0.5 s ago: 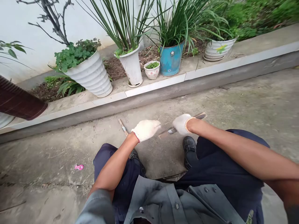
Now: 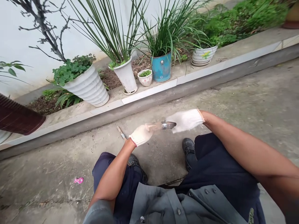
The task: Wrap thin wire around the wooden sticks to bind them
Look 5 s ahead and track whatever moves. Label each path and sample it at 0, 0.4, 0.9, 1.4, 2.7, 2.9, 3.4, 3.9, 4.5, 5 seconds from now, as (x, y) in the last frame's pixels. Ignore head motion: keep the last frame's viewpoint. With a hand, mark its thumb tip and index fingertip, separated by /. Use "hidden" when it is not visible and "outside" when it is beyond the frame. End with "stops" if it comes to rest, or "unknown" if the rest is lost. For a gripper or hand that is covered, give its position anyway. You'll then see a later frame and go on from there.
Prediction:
wire-bound bundle of wooden sticks: (169, 125) (162, 115) (161, 114) (154, 101) (162, 122) (159, 104) (162, 123) (163, 111) (162, 103) (165, 124)
thin metal wire: hidden (155, 123) (152, 115) (149, 107) hidden hidden hidden hidden hidden (157, 120)
left hand: (154, 129)/(156, 128) (154, 128)/(152, 132) (152, 122)/(152, 124) (149, 114)/(149, 119) (157, 116)/(154, 121) (157, 113)/(155, 120) (153, 115)/(152, 120) (155, 117)/(153, 121) (155, 115)/(153, 120) (152, 115)/(152, 119)
right hand: (173, 132)/(173, 128) (167, 120)/(167, 118) (166, 117)/(165, 116) (154, 108)/(157, 106) (168, 126)/(169, 125) (161, 110)/(164, 110) (168, 126)/(169, 125) (169, 115)/(167, 114) (164, 108)/(167, 107) (172, 128)/(173, 126)

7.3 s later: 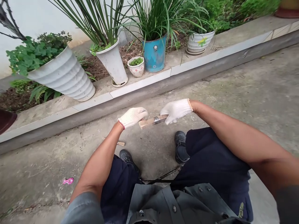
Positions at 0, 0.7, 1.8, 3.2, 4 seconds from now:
wire-bound bundle of wooden sticks: (159, 119) (157, 105) (160, 116) (156, 93) (156, 94)
left hand: (147, 113)/(146, 117) (147, 115)/(145, 120) (147, 114)/(145, 120) (151, 115)/(148, 122) (153, 116)/(150, 123)
right hand: (166, 122)/(167, 120) (162, 109)/(161, 107) (167, 123)/(166, 121) (159, 101)/(162, 100) (159, 101)/(162, 101)

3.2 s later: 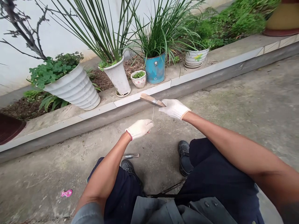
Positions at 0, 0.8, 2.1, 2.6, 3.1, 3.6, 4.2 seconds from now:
wire-bound bundle of wooden sticks: (158, 103) (158, 104) (161, 131) (165, 119) (157, 106) (164, 133) (165, 109)
thin metal wire: (153, 113) (154, 114) hidden hidden (154, 115) (156, 129) (156, 119)
right hand: (161, 110)/(163, 110) (160, 111)/(164, 110) (168, 136)/(169, 133) (172, 122)/(169, 121) (161, 114)/(163, 114) (173, 135)/(173, 133) (170, 115)/(170, 114)

